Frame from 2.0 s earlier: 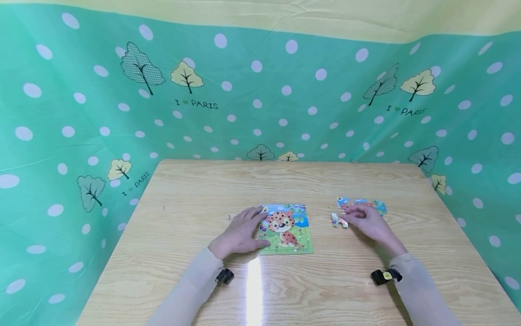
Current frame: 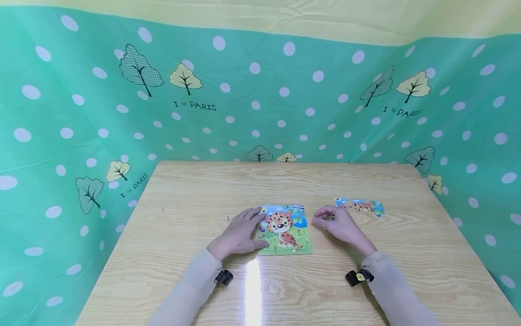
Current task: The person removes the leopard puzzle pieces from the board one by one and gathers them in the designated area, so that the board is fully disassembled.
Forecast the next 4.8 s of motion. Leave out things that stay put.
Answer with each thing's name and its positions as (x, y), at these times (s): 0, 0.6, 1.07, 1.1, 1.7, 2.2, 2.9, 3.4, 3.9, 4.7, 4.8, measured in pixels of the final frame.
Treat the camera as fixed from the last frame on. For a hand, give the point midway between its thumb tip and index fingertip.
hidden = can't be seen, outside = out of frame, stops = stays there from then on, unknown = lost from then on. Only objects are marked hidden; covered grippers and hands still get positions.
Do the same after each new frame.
leopard nose puzzle piece: (282, 228) (282, 228) (282, 228) (282, 228) (283, 227) (283, 226) (282, 226) (283, 225) (293, 223) (313, 221) (315, 221)
right hand: (312, 220) (291, 225) (277, 228) (277, 228) (277, 229) (277, 228) (279, 222) (284, 220) (293, 218) (314, 215) (316, 215)

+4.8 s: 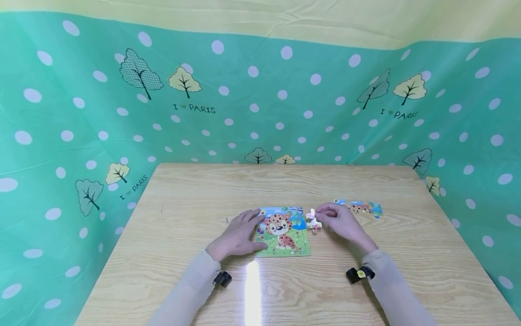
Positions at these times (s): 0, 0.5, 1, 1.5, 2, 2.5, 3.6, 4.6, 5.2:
leopard nose puzzle piece: (313, 222) (319, 222) (328, 221) (342, 219) (355, 222) (360, 225) stops
right hand: (314, 216) (320, 215) (329, 215) (343, 213) (357, 216) (364, 219) (312, 225) (284, 232) (290, 230)

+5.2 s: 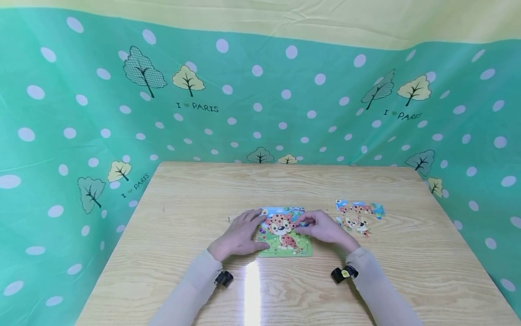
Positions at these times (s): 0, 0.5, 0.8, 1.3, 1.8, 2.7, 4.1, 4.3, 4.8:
blue and green edge puzzle piece: (299, 227) (300, 226) (306, 226) (322, 221) (338, 219) (368, 220) hidden hidden (382, 227)
right hand: (292, 230) (299, 224) (307, 221) (324, 216) (340, 211) (370, 212) (361, 216) (346, 215) (322, 218)

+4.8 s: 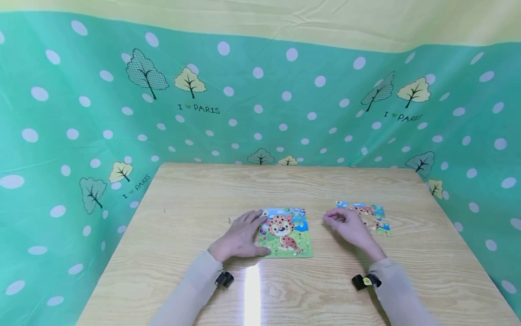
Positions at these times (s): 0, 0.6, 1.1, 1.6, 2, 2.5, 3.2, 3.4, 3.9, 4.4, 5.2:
green grass corner puzzle piece: (269, 244) (269, 244) (269, 244) (268, 242) (269, 242) (274, 241) (290, 237) (298, 235) (317, 234) (334, 237) (348, 244)
right hand: (322, 219) (291, 230) (269, 243) (266, 242) (268, 239) (272, 236) (290, 232) (298, 231) (319, 229) (336, 231) (350, 240)

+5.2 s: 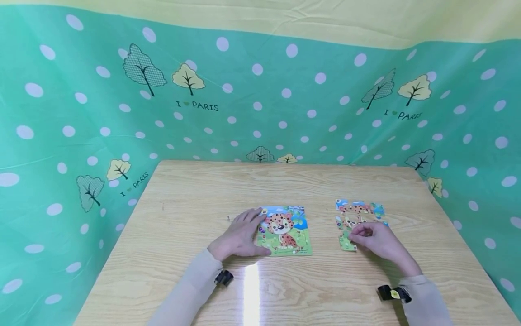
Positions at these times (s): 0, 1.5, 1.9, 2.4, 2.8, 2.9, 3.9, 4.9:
leopard body puzzle piece: (285, 244) (285, 244) (285, 244) (285, 244) (285, 244) (285, 244) (294, 239) (327, 231)
right hand: (349, 239) (277, 247) (275, 250) (279, 251) (282, 250) (282, 251) (291, 243) (324, 234)

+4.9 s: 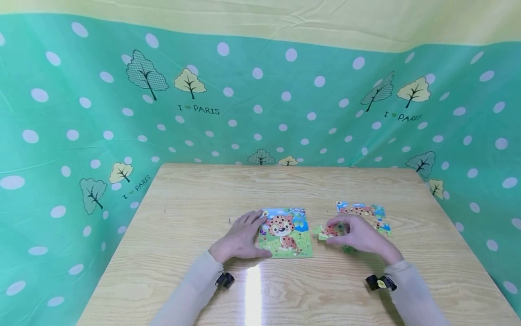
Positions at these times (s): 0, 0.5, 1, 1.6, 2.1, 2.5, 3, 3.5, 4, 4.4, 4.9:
leopard body puzzle piece: (327, 233) (340, 233) (357, 234) (368, 244) stops
right hand: (325, 236) (337, 236) (353, 238) (367, 248) (362, 246) (340, 243) (316, 245) (296, 244) (293, 246) (294, 246) (295, 240)

